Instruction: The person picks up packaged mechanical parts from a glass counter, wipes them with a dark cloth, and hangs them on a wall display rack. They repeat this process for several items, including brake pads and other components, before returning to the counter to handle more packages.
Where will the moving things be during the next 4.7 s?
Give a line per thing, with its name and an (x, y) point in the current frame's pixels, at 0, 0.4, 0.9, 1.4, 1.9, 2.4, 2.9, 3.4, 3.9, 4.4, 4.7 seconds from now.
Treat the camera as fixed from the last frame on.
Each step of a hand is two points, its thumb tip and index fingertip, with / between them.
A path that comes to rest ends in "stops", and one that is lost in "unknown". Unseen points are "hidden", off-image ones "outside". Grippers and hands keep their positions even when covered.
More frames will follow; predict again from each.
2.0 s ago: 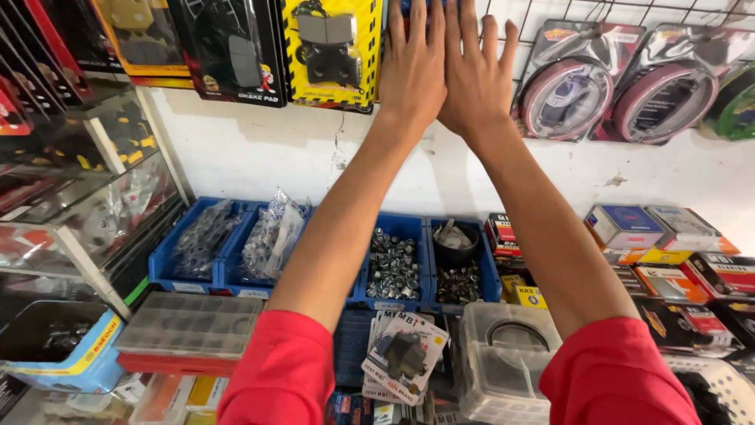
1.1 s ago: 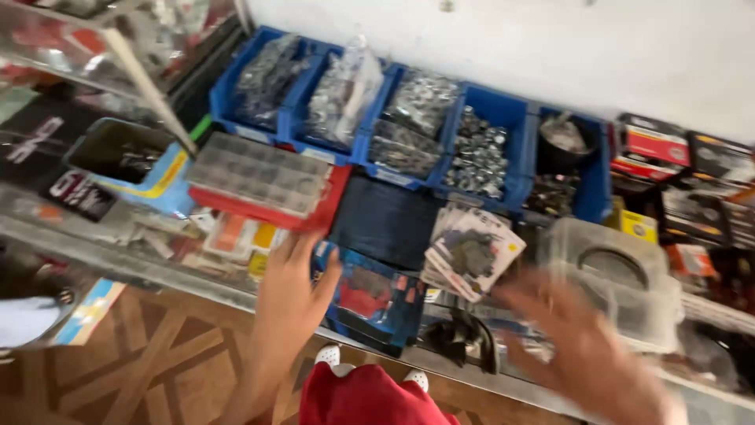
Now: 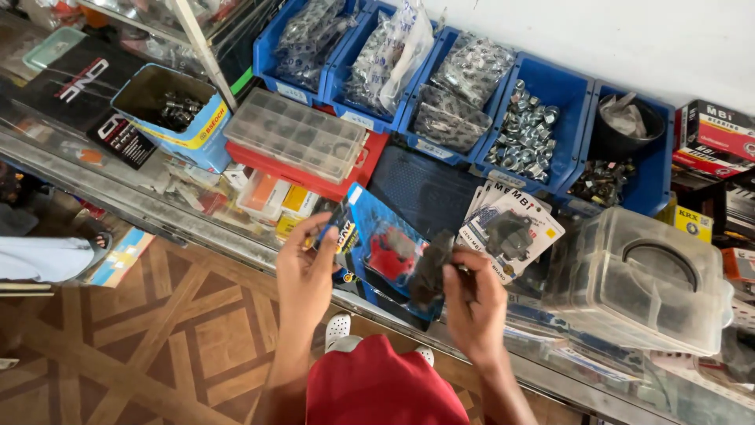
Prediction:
dark cloth: (432, 272) (418, 250) (424, 274) (419, 263) (454, 225) (429, 245) (409, 262) (463, 251) (477, 273) (442, 245) (476, 238)
blue brake pad package: (380, 246) (393, 233) (437, 221) (410, 221) (421, 256) (437, 217) (383, 224) (428, 263) (427, 236) (431, 233) (448, 226)
left hand: (336, 234)/(331, 218) (374, 211)/(380, 195) (405, 235)/(428, 232) (398, 246)/(421, 225) (428, 298)/(442, 265) (402, 291)/(427, 249) (360, 230)/(391, 211) (424, 277)/(437, 282) (405, 249)/(417, 222) (421, 273)/(444, 212) (416, 254)/(440, 266)
right hand: (444, 274)/(448, 259) (388, 295)/(424, 233) (405, 312)/(428, 231) (419, 311)/(424, 246) (441, 276)/(453, 200) (389, 310)/(413, 213) (402, 318)/(421, 255) (459, 296)/(476, 210) (490, 260)/(475, 228) (441, 288)/(454, 208) (446, 284)/(454, 195)

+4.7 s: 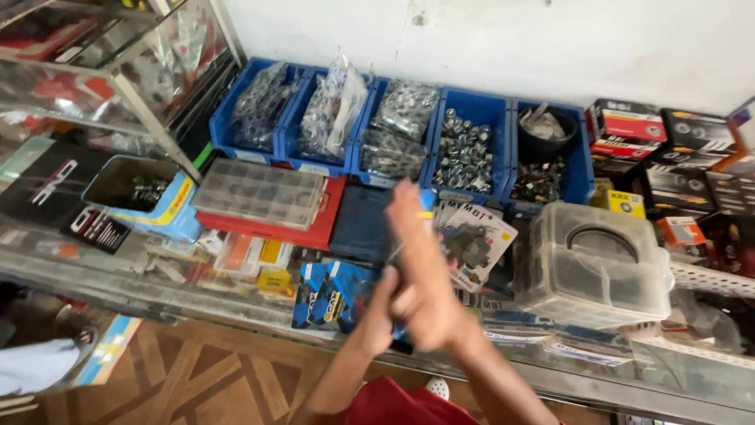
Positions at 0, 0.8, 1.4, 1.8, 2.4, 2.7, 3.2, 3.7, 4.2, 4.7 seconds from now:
dark cloth: (429, 239) (508, 203) (621, 131) (671, 106) outside outside outside outside (647, 209) (464, 326)
blue brake pad package: (413, 242) (405, 246) (463, 126) outside outside outside outside outside hidden hidden
left hand: (389, 273)/(414, 280) (444, 287)/(392, 229) (502, 166)/(436, 89) outside outside outside outside outside (480, 178)/(489, 137) (332, 300)/(314, 284)
right hand: (400, 282)/(391, 206) (505, 155)/(491, 148) (591, 83)/(595, 105) outside/(692, 18) outside outside outside outside (633, 201)/(614, 186) (447, 344)/(442, 313)

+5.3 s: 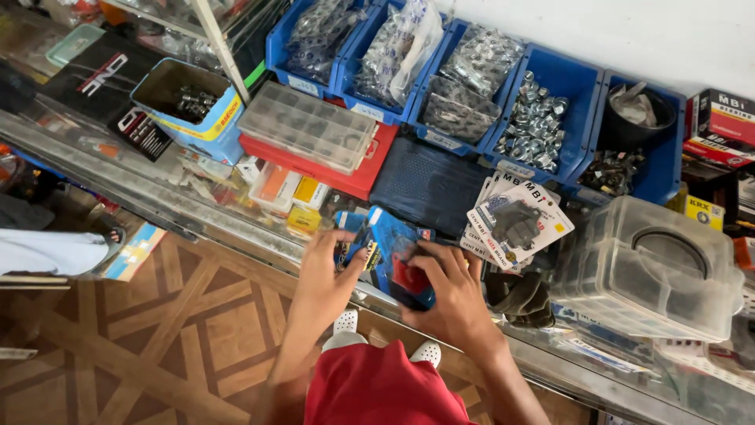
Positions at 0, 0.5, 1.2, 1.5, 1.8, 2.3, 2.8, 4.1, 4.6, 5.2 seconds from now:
dark cloth: (519, 297) (503, 290) (537, 264) (477, 238) (477, 231) (488, 216) (477, 208) (482, 224) (505, 262) (483, 211)
blue brake pad package: (395, 260) (387, 230) (477, 214) (444, 200) (439, 196) (443, 204) (452, 206) (450, 233) (462, 231) (426, 242)
left hand: (363, 255)/(353, 240) (389, 248)/(394, 236) (487, 232)/(488, 179) (433, 213)/(446, 188) (434, 218)/(431, 186) (430, 225)/(431, 196) (438, 241)/(447, 223) (440, 246)/(451, 227) (445, 236)/(452, 202) (413, 257)/(439, 254)
right hand: (407, 307)/(413, 262) (475, 302)/(499, 289) (533, 295)/(568, 255) (469, 284)/(469, 236) (452, 270)/(447, 236) (474, 251)/(460, 217) (469, 226)/(458, 199) (499, 251)/(469, 207) (497, 270)/(508, 236) (450, 253)/(472, 200)

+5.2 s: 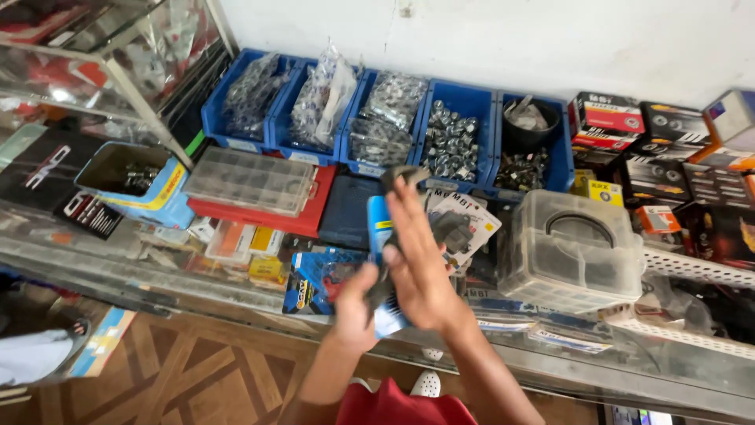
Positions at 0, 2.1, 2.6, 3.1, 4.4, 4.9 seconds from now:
dark cloth: (399, 207) (472, 304) stops
blue brake pad package: (383, 260) outside outside outside hidden hidden
blue brake pad package: (330, 283) (330, 283) (330, 283) hidden (348, 267) (344, 267)
left hand: (369, 271)/(392, 264) outside unknown
right hand: (383, 248)/(387, 198) outside outside outside (374, 305)/(368, 286) (363, 312)/(367, 303)

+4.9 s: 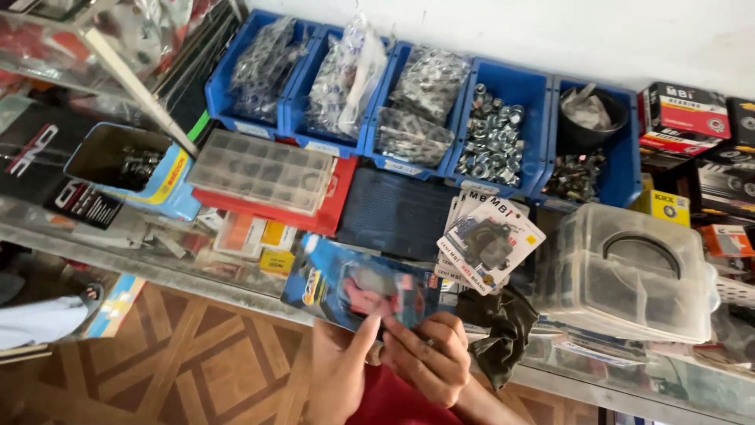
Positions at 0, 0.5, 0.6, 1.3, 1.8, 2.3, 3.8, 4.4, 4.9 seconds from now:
dark cloth: (499, 328) (503, 324) (505, 323) (509, 295) (457, 253) (449, 257) (485, 256) (460, 252) (475, 254)
blue brake pad package: (363, 289) (399, 232) (407, 238) (490, 257) (428, 246) (410, 256) (408, 248) (414, 259) (425, 251)
left hand: (364, 323)/(349, 294) (388, 265)/(387, 237) (393, 262)/(393, 236) (445, 256)/(442, 215) (419, 260)/(422, 226) (396, 261)/(408, 229) (388, 261)/(405, 232) (387, 273)/(395, 242) (386, 249)/(373, 214)
right hand: (383, 344)/(388, 334) (492, 361)/(507, 314) (500, 357)/(504, 322) (528, 314)/(538, 282) (442, 274)/(445, 247) (444, 277)/(449, 251) (460, 278)/(475, 259) (443, 277)/(454, 253) (476, 286)/(472, 255)

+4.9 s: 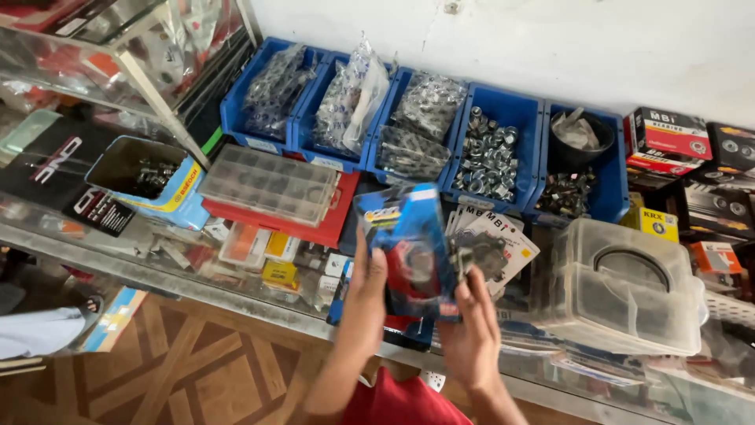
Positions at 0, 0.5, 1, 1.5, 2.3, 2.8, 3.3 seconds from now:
dark cloth: (462, 266) (386, 275) (394, 227) (405, 237) (360, 304) (400, 293) hidden
blue brake pad package: (408, 251) (374, 263) (393, 294) (378, 279) (362, 267) (355, 260) (394, 248)
left hand: (378, 259)/(366, 227) (346, 283)/(407, 246) (394, 313)/(404, 306) (353, 291)/(383, 272) (311, 266)/(379, 226) (337, 264)/(375, 219) (421, 261)/(381, 185)
right hand: (463, 296)/(460, 267) (386, 318)/(371, 290) (397, 259)/(387, 234) (409, 256)/(402, 237) (369, 334)/(350, 306) (412, 314)/(400, 290) (439, 349)/(438, 338)

